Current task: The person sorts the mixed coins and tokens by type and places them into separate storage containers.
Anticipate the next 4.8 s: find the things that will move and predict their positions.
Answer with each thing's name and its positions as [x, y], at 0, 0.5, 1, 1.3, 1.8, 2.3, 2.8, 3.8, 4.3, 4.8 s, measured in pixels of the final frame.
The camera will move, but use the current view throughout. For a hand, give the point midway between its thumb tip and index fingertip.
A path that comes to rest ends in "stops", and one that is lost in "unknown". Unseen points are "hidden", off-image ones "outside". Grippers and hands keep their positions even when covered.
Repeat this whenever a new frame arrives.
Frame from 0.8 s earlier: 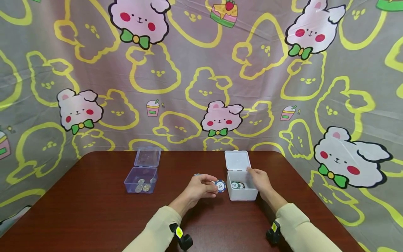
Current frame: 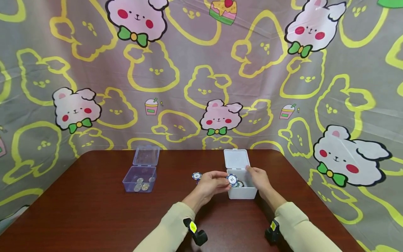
left hand: [229, 179] [228, 181] [219, 184] [212, 182] [203, 181] [203, 183] [203, 185] [201, 186] stops

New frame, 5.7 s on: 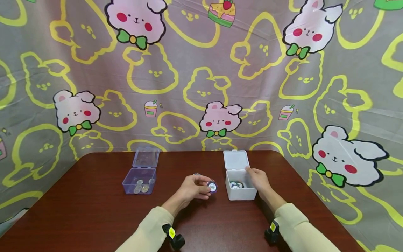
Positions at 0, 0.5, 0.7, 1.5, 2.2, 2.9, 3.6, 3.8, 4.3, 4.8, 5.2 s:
purple poker chip: [212, 187] [222, 185] [226, 184] [235, 179] [240, 186] stops
left hand: [211, 186] [221, 184] [224, 183] [233, 177] [230, 179] [214, 178] [198, 173] [197, 172] [195, 174] [196, 176] [196, 177]

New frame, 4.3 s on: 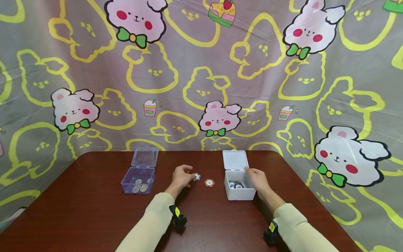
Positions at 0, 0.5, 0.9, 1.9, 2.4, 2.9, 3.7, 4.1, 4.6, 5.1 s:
blue and white poker chip: [196, 176] [196, 176] [196, 176] [197, 177] [196, 177] [195, 177] [195, 180] [197, 182] [209, 182] [220, 182]
left hand: [194, 173] [195, 175] [195, 177] [196, 178] [195, 178] [192, 177] [192, 180] [196, 181] [208, 180] [219, 181]

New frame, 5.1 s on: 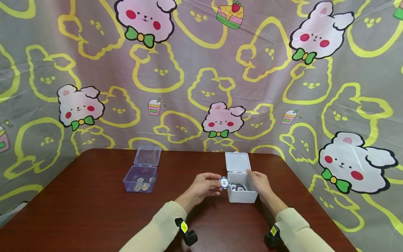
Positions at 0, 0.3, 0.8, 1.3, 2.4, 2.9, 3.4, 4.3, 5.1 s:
left hand: [222, 182] [226, 181] [229, 179] [230, 178] [211, 177] [212, 179] [213, 181] [212, 185] [212, 185]

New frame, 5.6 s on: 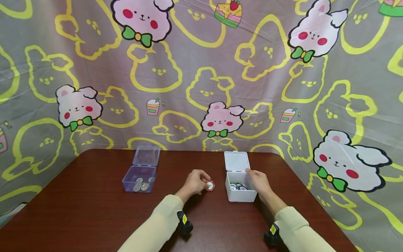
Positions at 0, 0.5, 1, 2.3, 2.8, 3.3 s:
red and white poker chip: [210, 185] [208, 186] [209, 187] [226, 184] [231, 182] hidden
left hand: [209, 185] [207, 185] [209, 186] [225, 182] [229, 179] [229, 178]

